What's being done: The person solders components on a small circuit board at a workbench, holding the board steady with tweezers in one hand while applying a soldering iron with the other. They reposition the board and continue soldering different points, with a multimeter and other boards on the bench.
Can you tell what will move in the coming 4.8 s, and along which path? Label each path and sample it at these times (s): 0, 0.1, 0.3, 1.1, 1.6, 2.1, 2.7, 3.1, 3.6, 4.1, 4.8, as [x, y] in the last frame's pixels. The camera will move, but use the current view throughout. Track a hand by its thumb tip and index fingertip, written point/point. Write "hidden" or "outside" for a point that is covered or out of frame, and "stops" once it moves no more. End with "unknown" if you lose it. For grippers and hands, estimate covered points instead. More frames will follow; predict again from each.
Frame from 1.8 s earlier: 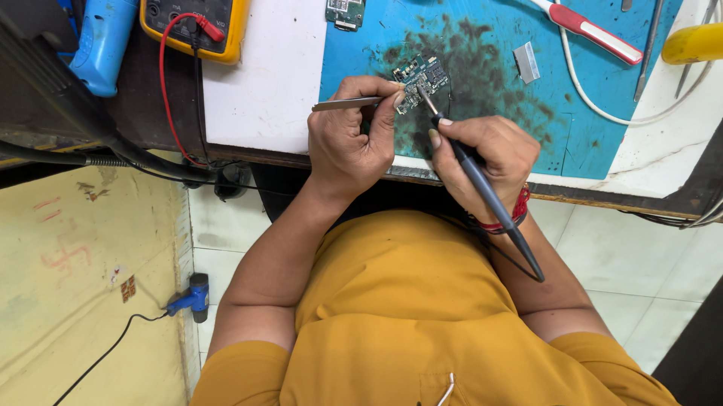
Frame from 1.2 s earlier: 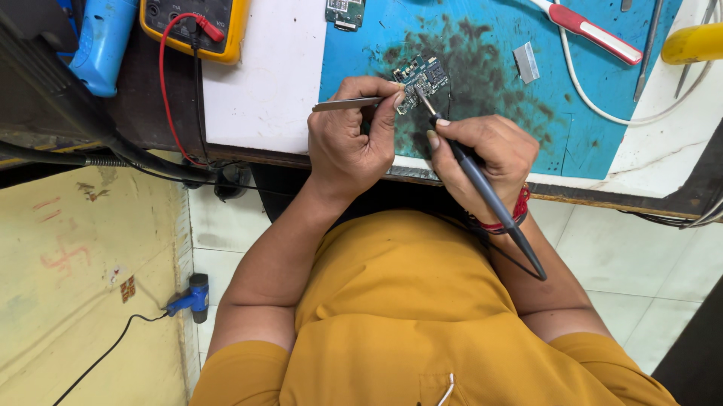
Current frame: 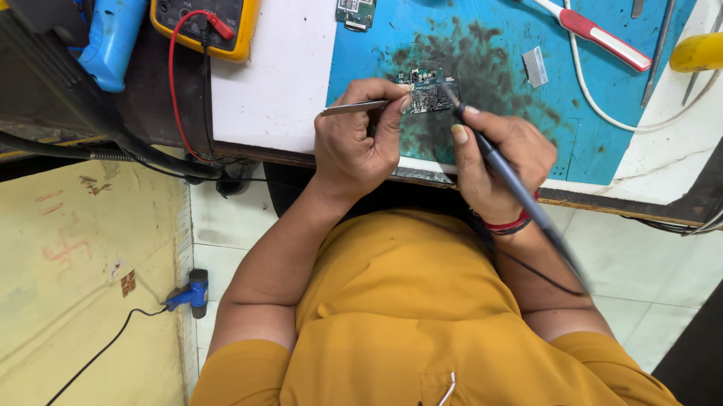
soldering iron with dark blue handle: [508, 177] [510, 179] [500, 178] [498, 180] [498, 179] [497, 180] [497, 181] [496, 182] [504, 185] [472, 159] [502, 184]
right hand: [457, 122]/[470, 112] [460, 125]/[469, 120] [449, 129]/[459, 126] [447, 131]/[457, 129] [447, 130]/[457, 127] [446, 129]/[456, 127] [447, 130]/[456, 127] [450, 133]/[458, 131] [450, 135]/[465, 122] [444, 119]/[469, 97] [454, 132]/[461, 129]

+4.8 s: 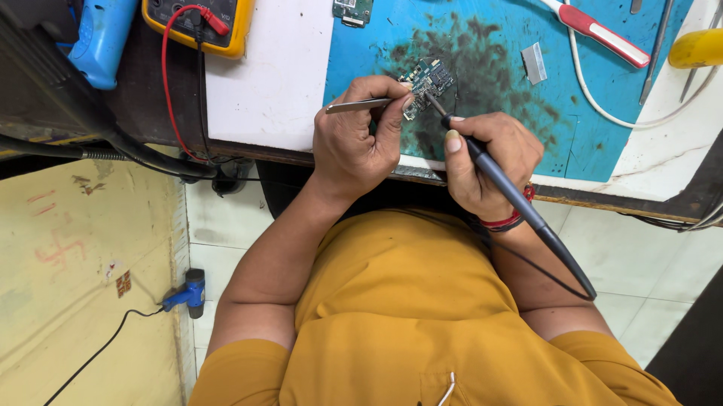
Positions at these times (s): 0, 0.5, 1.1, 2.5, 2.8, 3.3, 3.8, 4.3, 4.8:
soldering iron with dark blue handle: [502, 182] [498, 182] [499, 181] [496, 182] [497, 181] [497, 181] [500, 173] [448, 117] [442, 107]
metal tweezers: [366, 105] [366, 105] [366, 105] [365, 105] [365, 105] [366, 105] [369, 93] [360, 61] [333, 101]
small green circuit board: [426, 86] [426, 86] [426, 86] [426, 86] [426, 86] [426, 86] [426, 86] [418, 71] [414, 64]
left hand: [409, 97]/[400, 90] [409, 97]/[399, 93] [410, 96]/[400, 92] [409, 96]/[400, 92] [410, 96]/[400, 89] [408, 96]/[398, 91] [406, 88]/[398, 84] [398, 57]/[388, 51] [367, 94]/[359, 80]
right hand: [453, 129]/[460, 126] [451, 130]/[458, 127] [452, 130]/[459, 127] [451, 128]/[459, 125] [452, 127]/[459, 124] [450, 129]/[458, 126] [453, 123]/[457, 114] [422, 96]/[441, 54] [413, 96]/[432, 45]

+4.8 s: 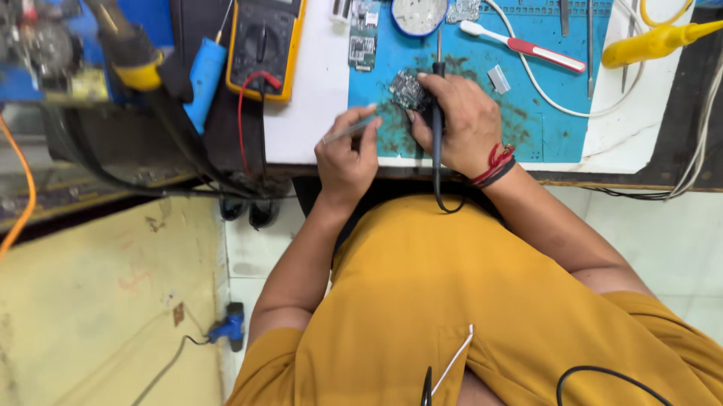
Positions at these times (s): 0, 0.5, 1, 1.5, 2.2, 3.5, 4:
soldering iron with dark blue handle: [437, 122] [518, 100] [517, 104] [498, 130] stops
metal tweezers: [351, 129] [348, 124] [352, 90] [358, 98] stops
left hand: [378, 120]/[370, 110] [380, 121]/[376, 106] [387, 83]/[380, 82] [391, 95]/[383, 93] stops
right hand: [414, 116]/[423, 77] [494, 73]/[511, 49] [466, 88]/[469, 84] [444, 111]/[450, 107] stops

